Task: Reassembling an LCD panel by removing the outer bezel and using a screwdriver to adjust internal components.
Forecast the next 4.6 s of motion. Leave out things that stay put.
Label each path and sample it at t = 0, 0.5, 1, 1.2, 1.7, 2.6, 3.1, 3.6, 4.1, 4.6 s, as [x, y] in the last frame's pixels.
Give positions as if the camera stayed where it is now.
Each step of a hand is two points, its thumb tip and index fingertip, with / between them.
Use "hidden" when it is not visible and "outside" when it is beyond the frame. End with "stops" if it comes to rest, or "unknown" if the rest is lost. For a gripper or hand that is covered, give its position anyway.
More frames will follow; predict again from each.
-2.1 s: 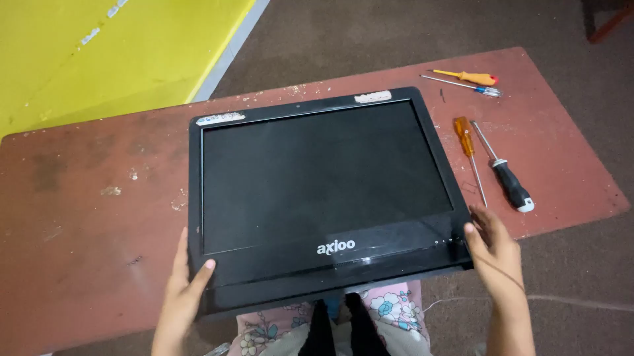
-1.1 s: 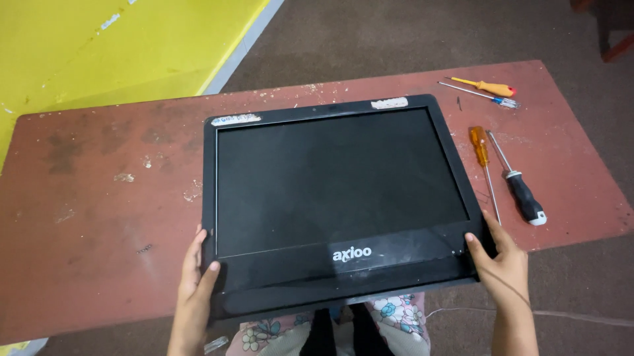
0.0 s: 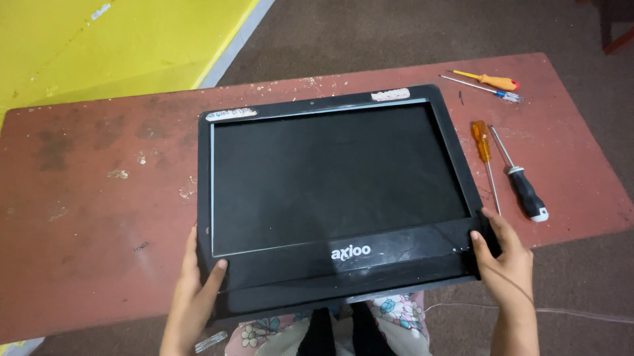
black Axioo monitor bezel: [339, 200] [340, 200] [338, 193] [337, 186] [403, 188] outside [541, 326] [512, 312] [532, 321] [521, 310]
left hand: [221, 266]/[196, 230] [216, 255]/[201, 222] [212, 261]/[186, 223] [212, 266]/[179, 222] [218, 272]/[204, 211] [309, 238]/[322, 194] [346, 238]/[363, 201] [336, 234]/[353, 201] [325, 230]/[342, 198] [317, 223]/[332, 193]
right hand: [476, 240]/[487, 213] [472, 231]/[481, 206] [483, 236]/[491, 205] [495, 234]/[508, 205] [555, 276]/[544, 274] outside [450, 324]/[442, 316] outside outside outside

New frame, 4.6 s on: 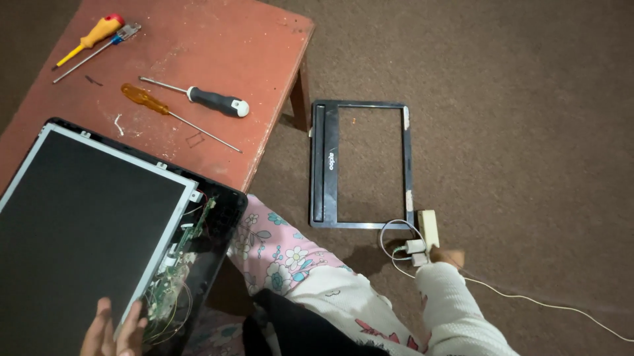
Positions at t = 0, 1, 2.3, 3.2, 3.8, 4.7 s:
long screwdriver with translucent amber handle: [172, 114] [172, 114] [194, 131] [69, 206] outside outside
left hand: [126, 352]/[105, 318] outside outside outside outside outside
right hand: [424, 246]/[433, 249] [247, 171]/[236, 170] [230, 176]/[228, 165] [115, 328]/[99, 324] outside outside

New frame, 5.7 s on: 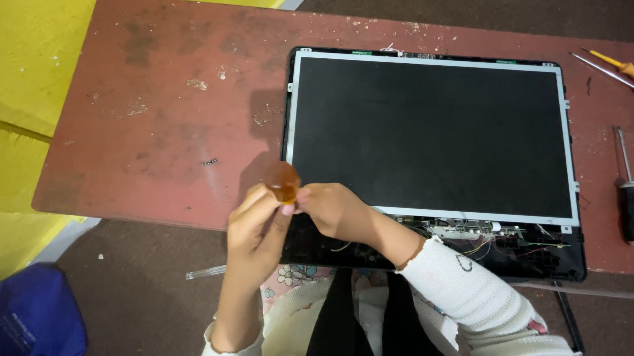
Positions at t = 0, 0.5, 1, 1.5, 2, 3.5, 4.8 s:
long screwdriver with translucent amber handle: [284, 193] [260, 220] [293, 190] [269, 198] [284, 186] [274, 190] [302, 176]
left hand: [294, 200]/[306, 206] [306, 208]/[279, 212] [304, 208]/[298, 199] [305, 203]/[290, 194] [306, 207]/[306, 198] [289, 199]/[297, 205] [302, 202]/[301, 192]
right hand: [302, 201]/[301, 217] [291, 217]/[286, 212] [296, 206]/[300, 217] [292, 215]/[286, 209] [298, 205]/[290, 211] [295, 205]/[289, 213] [295, 208]/[299, 216]

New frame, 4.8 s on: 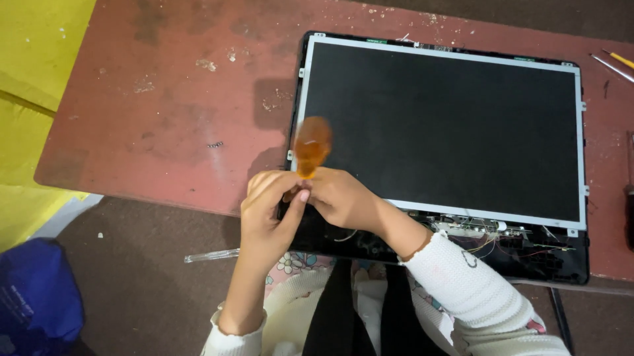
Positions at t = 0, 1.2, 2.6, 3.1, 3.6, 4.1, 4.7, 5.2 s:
long screwdriver with translucent amber handle: [309, 163] [298, 159] [363, 125] [384, 136] [371, 137] [367, 140] stops
left hand: [307, 190]/[308, 179] [299, 189]/[300, 186] [301, 208]/[292, 195] [255, 192]/[263, 191] [211, 165]/[213, 157] [223, 166]/[224, 154] [224, 168]/[222, 158] [227, 168]/[228, 166]
right hand: [300, 196]/[303, 205] [299, 192]/[299, 202] [302, 186]/[296, 194] [299, 185]/[294, 193] [292, 179]/[286, 187] stops

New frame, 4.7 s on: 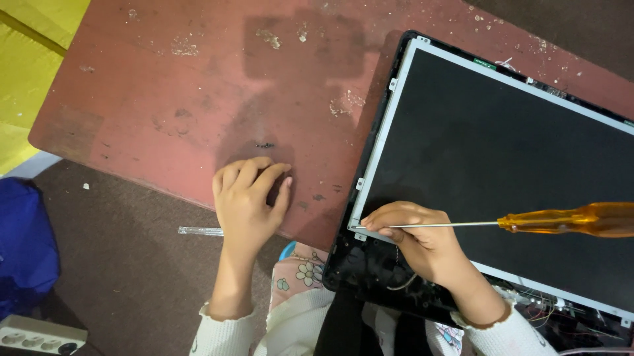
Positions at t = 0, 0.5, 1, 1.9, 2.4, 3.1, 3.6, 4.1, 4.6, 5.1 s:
long screwdriver with translucent amber handle: [505, 223] [501, 221] [501, 221] [500, 222] [502, 224] [504, 224] [514, 160] [470, 173] [434, 194] [448, 219]
left hand: [287, 180]/[288, 168] [292, 182]/[294, 180] [288, 184]/[297, 179] [291, 182]/[296, 179] [279, 181]/[291, 173] [267, 185]/[291, 167] [274, 191]/[298, 172] [257, 173]/[263, 159] [277, 179]/[287, 171] [455, 292]/[491, 238]
right hand: [379, 223]/[368, 230] [379, 222]/[368, 228] [378, 223]/[366, 230] [377, 223]/[366, 229] [378, 224]/[368, 230] [381, 223]/[371, 229] [390, 173]/[388, 189] [373, 196]/[368, 210] [365, 221]/[358, 235] [383, 241]/[372, 238]

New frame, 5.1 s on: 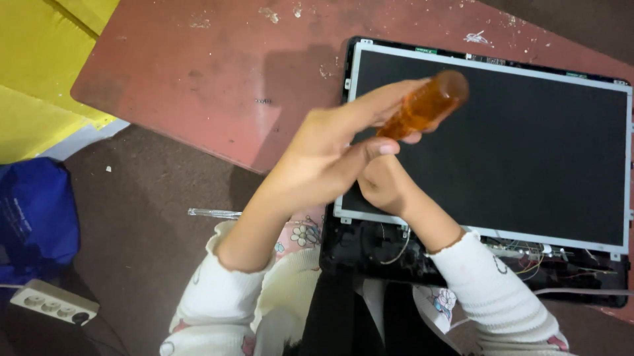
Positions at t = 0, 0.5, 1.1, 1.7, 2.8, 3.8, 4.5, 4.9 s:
long screwdriver with translucent amber handle: [404, 121] [359, 145] [388, 133] [387, 162] [361, 140] [393, 157] [426, 112] [462, 93]
left hand: [394, 153]/[412, 83] [415, 159]/[381, 143] [374, 156]/[382, 151] [382, 176]/[386, 164] [367, 164]/[364, 163] [372, 175]/[373, 160] [330, 166]/[327, 158] [338, 159]/[335, 158]
right hand: [361, 175]/[349, 169] [354, 175]/[350, 167] [358, 164]/[359, 177] [350, 167]/[362, 182] [343, 174]/[346, 179] [345, 168]/[356, 185] [349, 159]/[340, 162] [357, 145]/[346, 148]

